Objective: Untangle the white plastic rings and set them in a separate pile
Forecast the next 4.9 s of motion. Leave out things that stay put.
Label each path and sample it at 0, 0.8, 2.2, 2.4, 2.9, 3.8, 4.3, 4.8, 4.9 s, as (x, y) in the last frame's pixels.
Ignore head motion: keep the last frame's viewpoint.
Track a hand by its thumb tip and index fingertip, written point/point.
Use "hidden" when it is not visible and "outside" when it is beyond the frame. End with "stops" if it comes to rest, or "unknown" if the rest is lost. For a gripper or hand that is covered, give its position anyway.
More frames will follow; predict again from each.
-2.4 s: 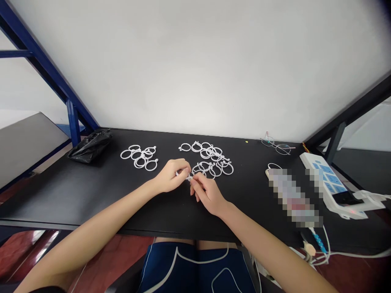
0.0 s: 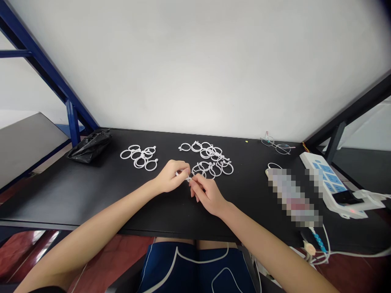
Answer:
white plastic ring: (184, 174) (185, 170) (153, 151) (153, 151) (153, 153) stops
white plastic ring: (198, 170) (198, 170) (198, 170) (198, 170) (198, 170) (191, 174) stops
left hand: (189, 169)/(185, 179) (196, 169)/(187, 181) (151, 146)/(156, 150) (152, 147)/(157, 150) (155, 145)/(163, 149) (191, 160)/(188, 164) (194, 163)/(191, 167) (194, 165)/(193, 166) (193, 167)/(196, 167)
right hand: (191, 181)/(192, 190) (193, 180)/(191, 188) (192, 181)/(191, 189) (192, 181)/(191, 189) (194, 177)/(196, 181) (197, 181)/(194, 181) (198, 179)/(195, 182) (198, 176)/(197, 180) (198, 176)/(197, 178)

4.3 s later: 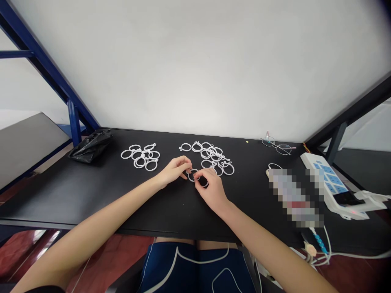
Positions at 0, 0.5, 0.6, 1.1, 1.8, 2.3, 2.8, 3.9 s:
white plastic ring: (202, 181) (200, 178) (200, 177) (199, 176) (199, 175) (197, 174) (199, 170) (196, 173)
left hand: (194, 164)/(191, 167) (194, 165)/(193, 167) (193, 167)/(196, 167) (198, 183)/(199, 171) (200, 188)/(199, 173) (200, 183)/(202, 173) (197, 179)/(203, 164) (196, 169)/(192, 178)
right hand: (198, 179)/(195, 182) (198, 177)/(197, 180) (199, 176)/(198, 178) (199, 175)/(201, 174) (201, 175)/(204, 176) (201, 174)/(204, 175) (198, 174)/(201, 174) (193, 175)/(198, 177)

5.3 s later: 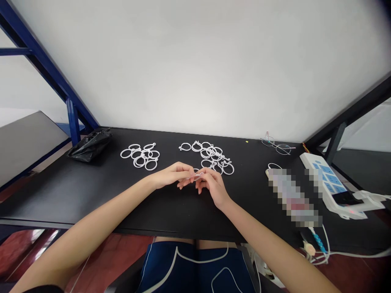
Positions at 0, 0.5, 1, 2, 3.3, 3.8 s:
white plastic ring: (197, 175) (196, 172) (196, 171) (191, 168) (194, 171) (193, 170)
left hand: (196, 175)/(191, 182) (198, 174)/(193, 178) (200, 174)/(197, 177) (195, 164)/(193, 176) (198, 170)/(199, 176) (198, 170)/(199, 176)
right hand: (199, 173)/(196, 179) (200, 167)/(196, 171) (201, 167)/(197, 170) (199, 171)/(201, 183) (205, 171)/(207, 185) (204, 171)/(207, 185)

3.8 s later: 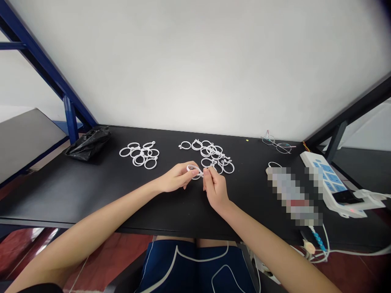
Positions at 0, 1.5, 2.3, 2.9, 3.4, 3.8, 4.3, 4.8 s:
white plastic ring: (194, 169) (172, 145) (162, 146) (157, 146) (161, 149) (164, 147) stops
left hand: (198, 169)/(199, 175) (166, 138)/(180, 149) (155, 142)/(168, 149) (152, 144)/(163, 149) (158, 148)/(157, 149) (157, 147)/(157, 146) (164, 144)/(160, 149) (175, 147)/(170, 151)
right hand: (205, 170)/(207, 184) (205, 169)/(202, 182) (203, 170)/(201, 183) (202, 171)/(201, 184) (200, 172)/(200, 185) (201, 172)/(201, 184) (200, 173)/(199, 173) (198, 175)/(194, 179)

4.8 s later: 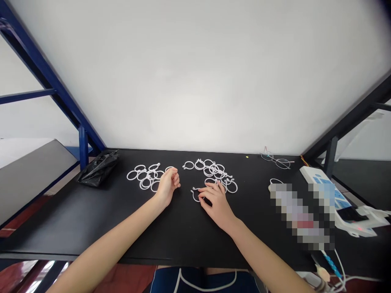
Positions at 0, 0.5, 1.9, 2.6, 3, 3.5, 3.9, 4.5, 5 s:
white plastic ring: (197, 195) (197, 194) (195, 183) (190, 188) (190, 194) (190, 195) (190, 195) (169, 169) (159, 166)
left hand: (179, 170)/(175, 174) (179, 170)/(181, 166) (196, 184)/(203, 186) (198, 190)/(196, 192) (196, 193)/(196, 197) (196, 195)/(196, 200) (196, 196)/(196, 200) (172, 159)/(176, 173) (161, 164)/(169, 165)
right hand: (202, 197)/(199, 201) (199, 200)/(198, 205) (200, 188)/(198, 182) (202, 191)/(198, 196) (202, 197)/(201, 205) (203, 199)/(202, 208) (203, 199)/(201, 208) (203, 188)/(205, 199) (205, 192)/(197, 188)

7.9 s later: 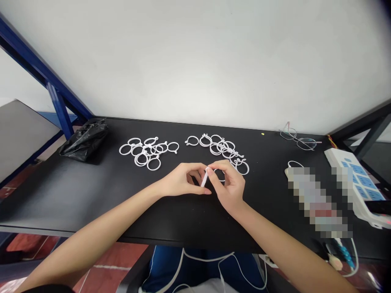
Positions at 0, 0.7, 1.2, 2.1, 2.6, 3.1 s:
white plastic ring: (205, 177) (198, 167) (193, 168) (193, 173) (193, 172) (174, 154)
left hand: (211, 195)/(211, 178) (204, 179)/(207, 167) (201, 162)/(200, 170) (204, 169)/(202, 176) (200, 170)/(200, 174) (186, 157)/(177, 152)
right hand: (210, 170)/(209, 169) (211, 171)/(210, 167) (207, 175)/(207, 173) (206, 180)/(204, 189) (204, 178)/(207, 190) (201, 180)/(215, 192)

